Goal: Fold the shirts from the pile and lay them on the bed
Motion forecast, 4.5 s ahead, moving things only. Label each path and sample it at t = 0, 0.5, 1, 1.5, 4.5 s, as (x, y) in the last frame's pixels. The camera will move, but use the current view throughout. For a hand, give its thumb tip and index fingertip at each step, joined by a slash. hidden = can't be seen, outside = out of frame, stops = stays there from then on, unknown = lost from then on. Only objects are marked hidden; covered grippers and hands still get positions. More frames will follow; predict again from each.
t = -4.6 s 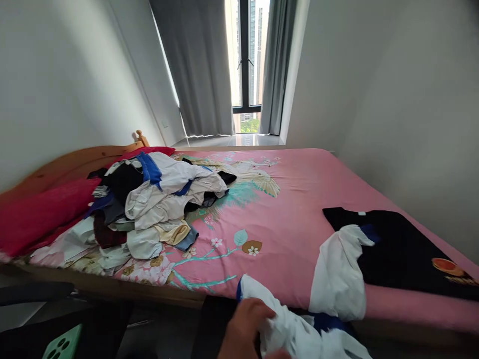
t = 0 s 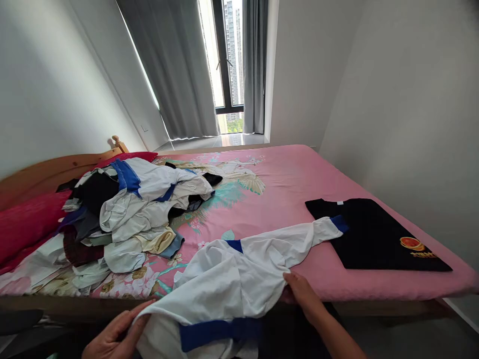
white long-sleeved shirt with blue trim: (228, 284) (242, 289) (238, 287) (234, 284) (257, 227)
right hand: (282, 271)/(279, 277) (303, 218)/(303, 229) (299, 280)/(299, 285) (317, 214)/(322, 226) (365, 284)/(355, 286)

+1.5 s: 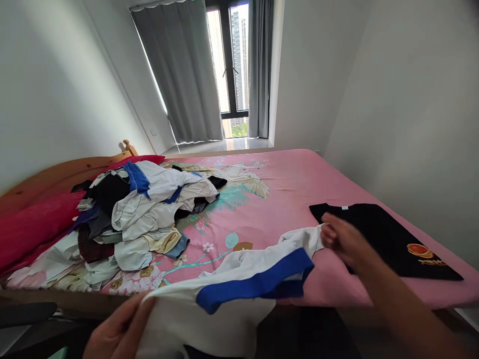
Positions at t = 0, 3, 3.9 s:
white long-sleeved shirt with blue trim: (239, 284) (261, 230) (260, 230)
right hand: (320, 218)/(325, 230) (370, 290)/(360, 292) (307, 264)/(301, 259)

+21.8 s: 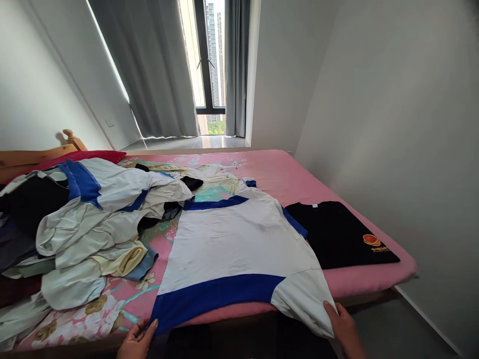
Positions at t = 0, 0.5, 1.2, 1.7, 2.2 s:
left hand: (158, 317)/(154, 317) (196, 283)/(202, 274) (216, 251)/(217, 240) (216, 240)/(215, 230) (194, 221)/(191, 215)
right hand: (325, 301)/(326, 308) (296, 263)/(295, 260) (262, 240)/(258, 232) (259, 228)/(259, 220) (267, 207)/(270, 202)

